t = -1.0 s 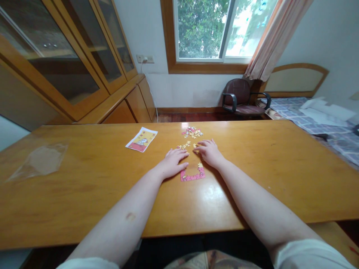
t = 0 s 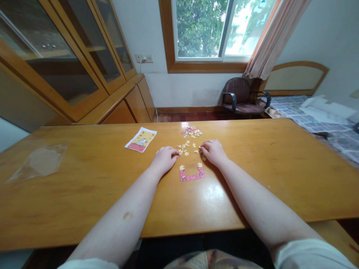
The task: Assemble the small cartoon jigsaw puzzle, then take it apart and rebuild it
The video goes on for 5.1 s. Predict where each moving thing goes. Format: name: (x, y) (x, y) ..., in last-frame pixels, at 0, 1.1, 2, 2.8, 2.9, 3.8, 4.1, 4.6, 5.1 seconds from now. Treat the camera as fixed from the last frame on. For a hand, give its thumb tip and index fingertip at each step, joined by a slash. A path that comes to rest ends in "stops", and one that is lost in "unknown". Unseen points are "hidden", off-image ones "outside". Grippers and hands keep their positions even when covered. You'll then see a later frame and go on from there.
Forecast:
left hand: (177, 155)/(179, 155) (177, 153)/(176, 152) (179, 154)/(178, 149) (187, 162)/(187, 152) (187, 164)/(188, 154) (188, 164)/(189, 153) (190, 166)/(191, 154) (190, 166)/(193, 159) (188, 163)/(192, 159)
right hand: (202, 147)/(201, 149) (207, 146)/(206, 147) (202, 152)/(201, 152) (212, 145)/(211, 147) (211, 146)/(210, 148) (202, 154)/(202, 154) (196, 157)/(195, 155) (191, 162)/(194, 159) (195, 159)/(194, 159)

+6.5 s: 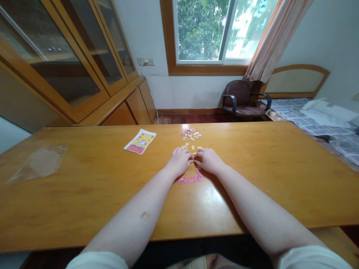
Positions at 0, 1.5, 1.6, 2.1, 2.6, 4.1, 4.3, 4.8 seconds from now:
left hand: (192, 161)/(193, 161) (192, 160)/(195, 157) (192, 160)/(195, 157) (193, 160)/(196, 158) (193, 160)/(196, 157) (174, 149)/(175, 148) stops
right hand: (194, 161)/(195, 161) (199, 156)/(198, 156) (199, 155)/(198, 156) (201, 155)/(198, 157) (201, 155)/(198, 157) (207, 150)/(204, 151) stops

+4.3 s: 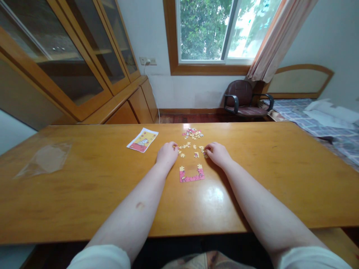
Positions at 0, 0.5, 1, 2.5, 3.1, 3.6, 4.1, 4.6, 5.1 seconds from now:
yellow edge puzzle piece: (205, 155) (205, 155) (205, 155) (202, 159) (199, 158) stops
left hand: (175, 148)/(176, 146) (173, 147)/(176, 146) (179, 149)/(181, 147) (192, 160)/(197, 155) stops
right hand: (207, 150)/(205, 150) (209, 148)/(207, 148) (209, 151)/(209, 151) (205, 161)/(204, 160) (202, 160)/(200, 159) (202, 159)/(201, 158) (200, 159)/(200, 159) stops

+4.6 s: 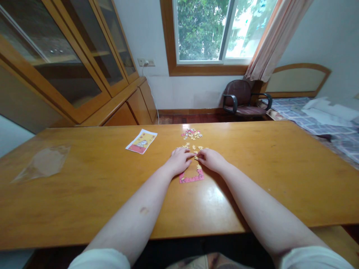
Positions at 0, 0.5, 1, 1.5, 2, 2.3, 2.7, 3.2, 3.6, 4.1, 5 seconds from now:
left hand: (192, 160)/(196, 155) (192, 160)/(196, 155) (192, 160)/(196, 156) (191, 160)/(196, 155) (191, 160)/(196, 155) (192, 160)/(196, 155) (192, 160)/(196, 155) (191, 160)/(196, 155) (191, 158)/(195, 155) (176, 150)/(180, 148) (174, 150)/(177, 146)
right hand: (198, 159)/(198, 159) (201, 158)/(197, 159) (202, 159)/(197, 160) (200, 161)/(199, 159) (200, 159)/(200, 158) (200, 158)/(199, 157) (202, 158)/(198, 159) (203, 157)/(199, 157) (213, 147)/(211, 146) (209, 148)/(206, 148) (210, 148)/(205, 147)

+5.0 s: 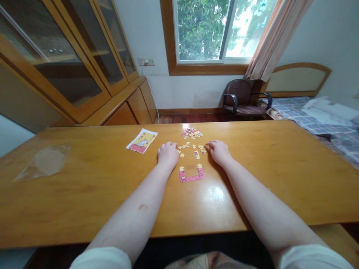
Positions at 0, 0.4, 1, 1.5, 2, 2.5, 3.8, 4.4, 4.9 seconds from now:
yellow and pink puzzle piece: (204, 152) (204, 152) (204, 150) (203, 152) (196, 152) stops
left hand: (174, 150)/(177, 146) (172, 150)/(176, 145) (192, 160)/(198, 156) (192, 162)/(198, 157) (193, 154)/(194, 153) (193, 155)/(193, 157) (192, 158)/(196, 160) stops
right hand: (210, 147)/(205, 146) (209, 148)/(204, 147) (206, 150)/(206, 150) (202, 151)/(205, 152) (197, 152)/(200, 153) (197, 156)/(196, 154) (198, 161)/(198, 160) (200, 158)/(199, 160) (203, 157)/(198, 160)

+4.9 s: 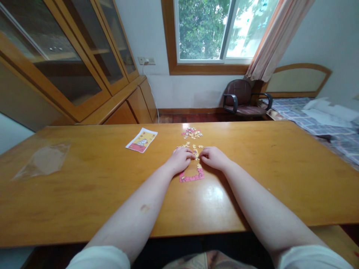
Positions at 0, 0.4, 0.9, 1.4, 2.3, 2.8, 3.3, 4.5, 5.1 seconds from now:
small yellow puzzle piece: (194, 146) (194, 146) (190, 148) (188, 150) (188, 150) (188, 150) (188, 150) (188, 150) hidden
left hand: (190, 158)/(196, 159) (190, 157)/(195, 158) (184, 155)/(187, 148) (187, 154)/(188, 149) (182, 150)/(184, 148) (179, 149)/(181, 146) (174, 150)/(178, 144) (183, 155)/(183, 155) (187, 154)/(189, 153)
right hand: (203, 157)/(198, 160) (201, 155)/(198, 155) (190, 162)/(190, 145) (198, 156)/(195, 151) (208, 147)/(205, 146) (214, 145)/(210, 144) stops

